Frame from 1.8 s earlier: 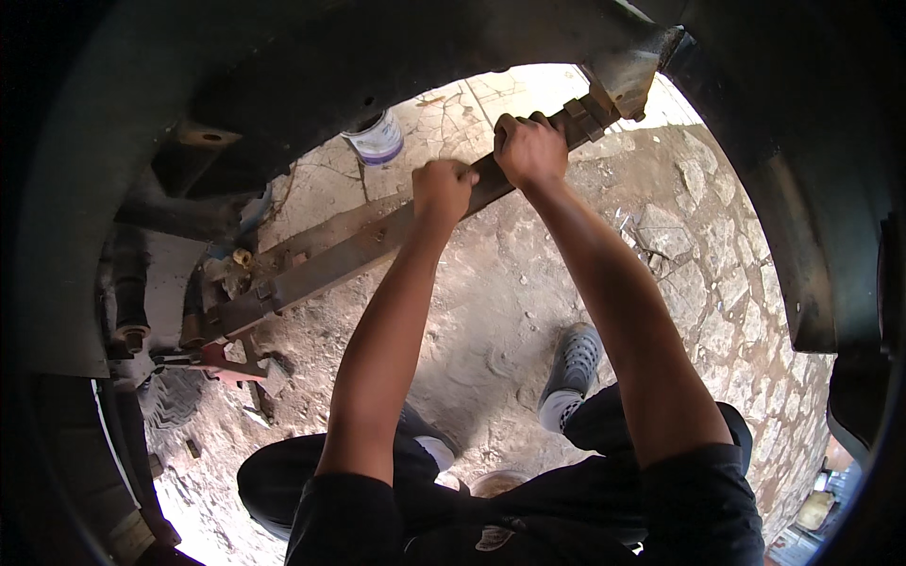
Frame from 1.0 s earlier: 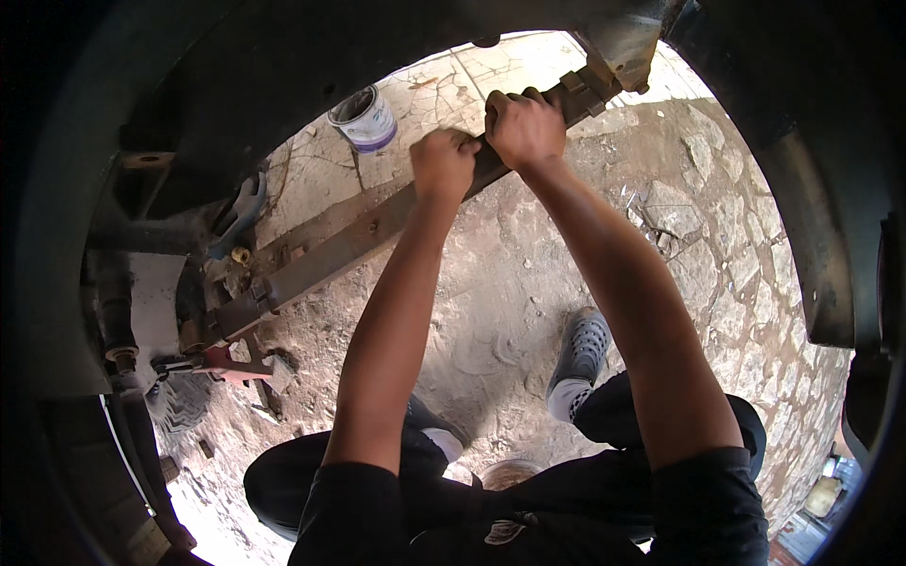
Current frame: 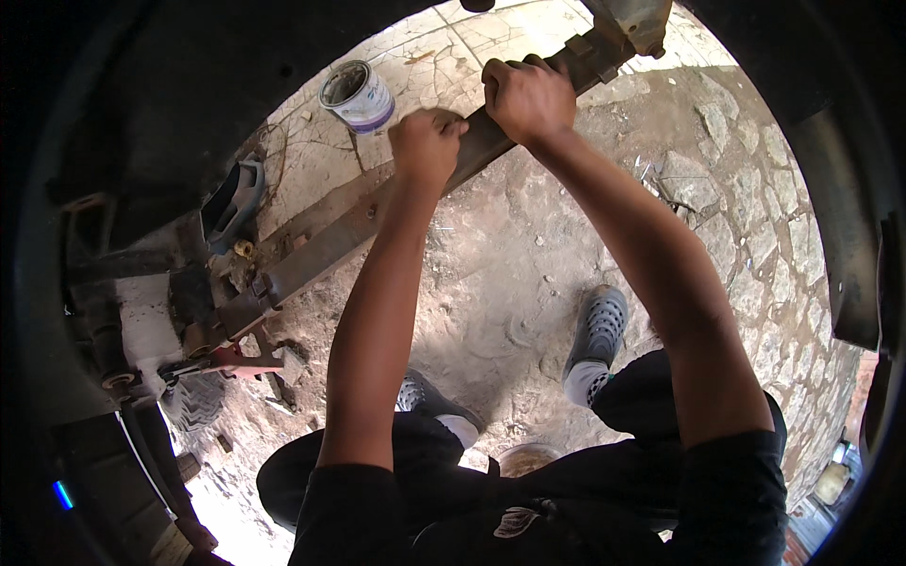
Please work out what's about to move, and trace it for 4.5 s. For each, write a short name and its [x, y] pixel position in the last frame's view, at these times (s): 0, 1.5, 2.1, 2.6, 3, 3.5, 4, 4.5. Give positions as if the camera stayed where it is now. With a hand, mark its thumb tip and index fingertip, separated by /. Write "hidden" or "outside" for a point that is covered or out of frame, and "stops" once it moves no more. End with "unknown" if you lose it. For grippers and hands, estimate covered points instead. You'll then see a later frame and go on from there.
small dark folded piece of sandpaper: [449, 119] [461, 111] [447, 144] [440, 143] [446, 124] [415, 253] [422, 294] [405, 264]
left hand: [465, 132]/[458, 131] [471, 122]/[465, 119] [461, 144]/[448, 143] [458, 149]/[445, 147] [465, 137]/[449, 130] [436, 254]/[432, 246] [445, 294]/[440, 274] [415, 258]/[413, 239]
right hand: [499, 80]/[503, 83] [502, 77]/[507, 80] [505, 81]/[510, 88] [504, 77]/[509, 80] [502, 76]/[507, 81] [505, 75]/[508, 83] [513, 74]/[519, 70] [420, 243]/[414, 227]

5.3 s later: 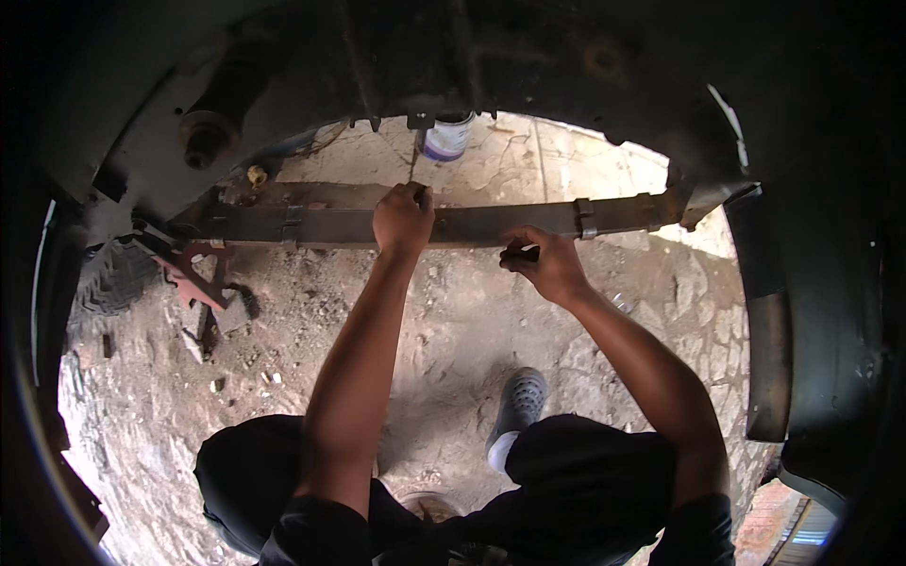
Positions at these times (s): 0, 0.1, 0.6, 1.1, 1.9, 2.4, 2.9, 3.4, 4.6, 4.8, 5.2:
small dark folded piece of sandpaper: [520, 256] [495, 250] [468, 229] [473, 230] [478, 217] [472, 212] [485, 219] [472, 217] [453, 219] [456, 223] [458, 212]
left hand: [429, 194]/[421, 196] [425, 196]/[413, 200] [419, 191]/[413, 203] [426, 192]/[418, 206] [427, 187]/[422, 201] [427, 190]/[420, 202] [421, 199]/[411, 202] [421, 198]/[410, 172] [410, 192]/[396, 210] stops
right hand: [504, 253]/[502, 232] [486, 253]/[483, 237] [464, 228]/[460, 218] [466, 230]/[464, 223] [470, 223]/[471, 211] [467, 215]/[467, 207] [476, 226]/[485, 212] [468, 217]/[464, 211] [456, 214]/[454, 213] [460, 226]/[458, 226] [456, 213]/[458, 211]

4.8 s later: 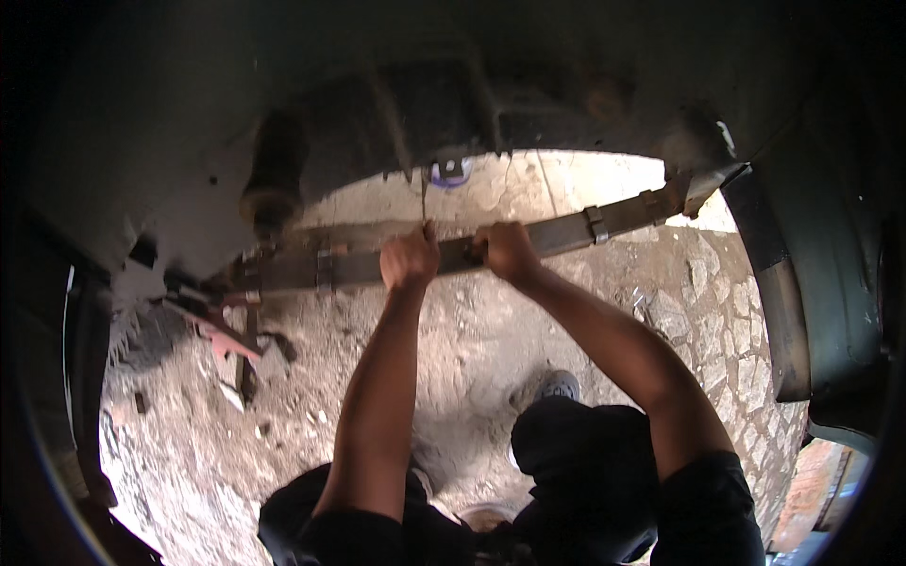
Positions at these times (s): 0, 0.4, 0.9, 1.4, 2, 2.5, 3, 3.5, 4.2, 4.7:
right hand: [481, 250]/[480, 250] [475, 238]/[477, 236] [484, 237]/[479, 237] [485, 238]/[479, 237] [482, 245]/[477, 243] [483, 236]/[481, 234] [490, 233]/[481, 231] [490, 253]/[488, 252] [479, 241]/[478, 243] [485, 248]/[480, 247]

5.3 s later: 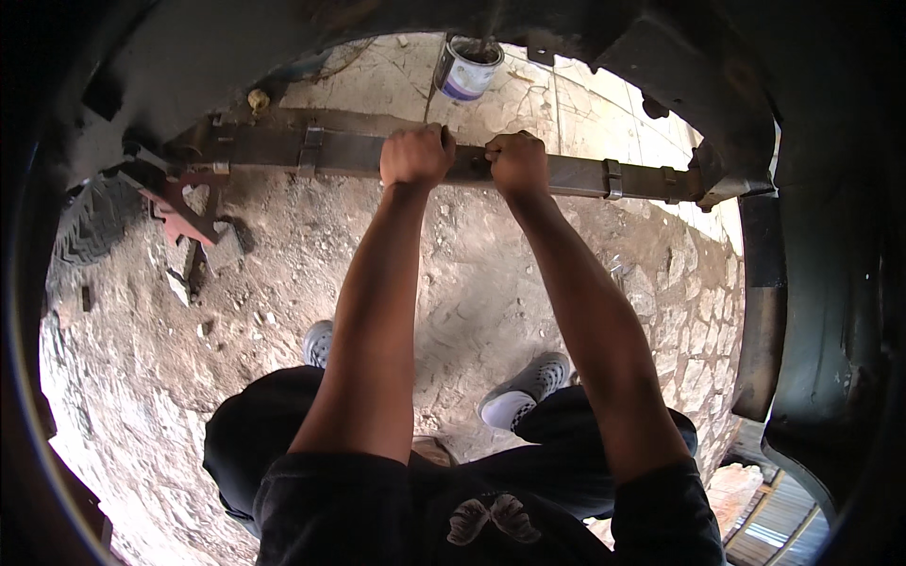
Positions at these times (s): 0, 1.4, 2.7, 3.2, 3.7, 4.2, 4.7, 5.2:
small dark folded piece of sandpaper: [491, 153] [526, 280] [581, 190] [521, 191] [554, 193] [582, 200] [568, 199] [531, 186]
right hand: [494, 153]/[488, 152] [531, 270]/[532, 264] [585, 185]/[579, 179] [511, 189]/[513, 177] [552, 185]/[549, 177] [577, 192]/[577, 184] [567, 193]/[567, 187] [532, 186]/[523, 177]

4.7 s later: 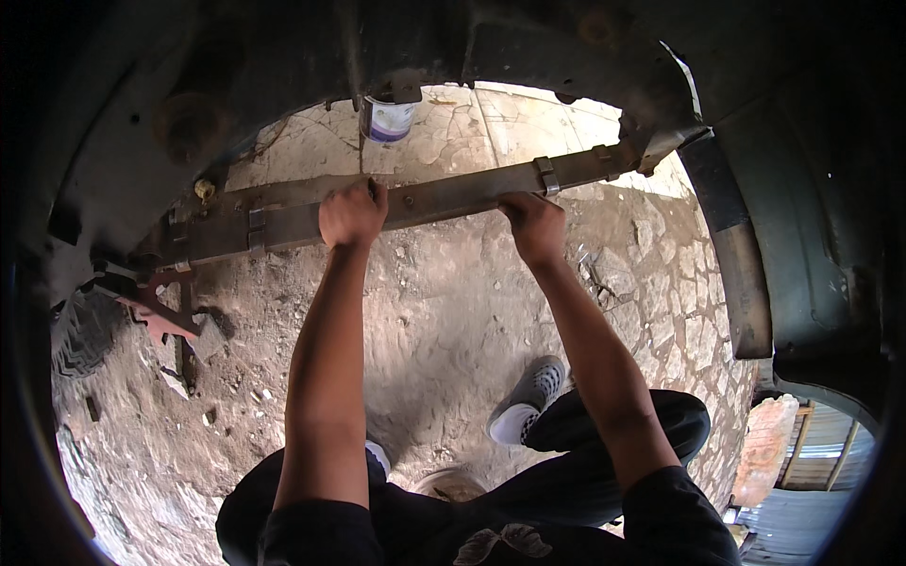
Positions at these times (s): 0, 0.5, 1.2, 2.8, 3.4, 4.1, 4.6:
small dark folded piece of sandpaper: [510, 209] [471, 208] [500, 198] [490, 195] [480, 192] [445, 202] [451, 198]
right hand: [508, 204]/[506, 198] [473, 208]/[462, 202] [496, 200]/[488, 198] [485, 193]/[480, 188] [483, 186]/[473, 188] [442, 197]/[439, 193] [460, 198]/[456, 196]

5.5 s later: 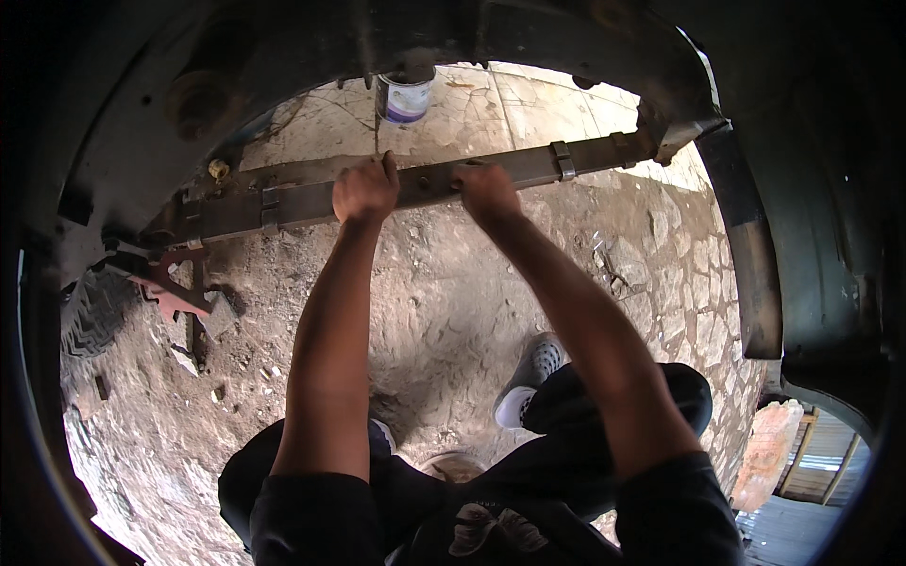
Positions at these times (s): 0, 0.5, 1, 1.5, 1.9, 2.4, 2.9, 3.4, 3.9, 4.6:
small dark folded piece of sandpaper: [459, 183] [472, 186] [509, 184] [533, 178] [501, 179] hidden hidden hidden hidden [440, 306]
left hand: [388, 153]/[373, 179] [399, 152]/[383, 177] [402, 151]/[384, 178] [407, 149]/[390, 175] [406, 150]/[390, 173] [398, 151]/[383, 176] [405, 149]/[389, 173] [404, 150]/[388, 172] [400, 152]/[384, 176] [395, 154]/[380, 172]
right hand: [460, 178]/[454, 180] [474, 185]/[466, 184] [517, 184]/[510, 186] [538, 173]/[528, 171] [506, 171]/[506, 172] [494, 165]/[492, 163] [496, 168]/[491, 167] [502, 165]/[495, 166] [491, 162]/[487, 164] [441, 297]/[438, 295]

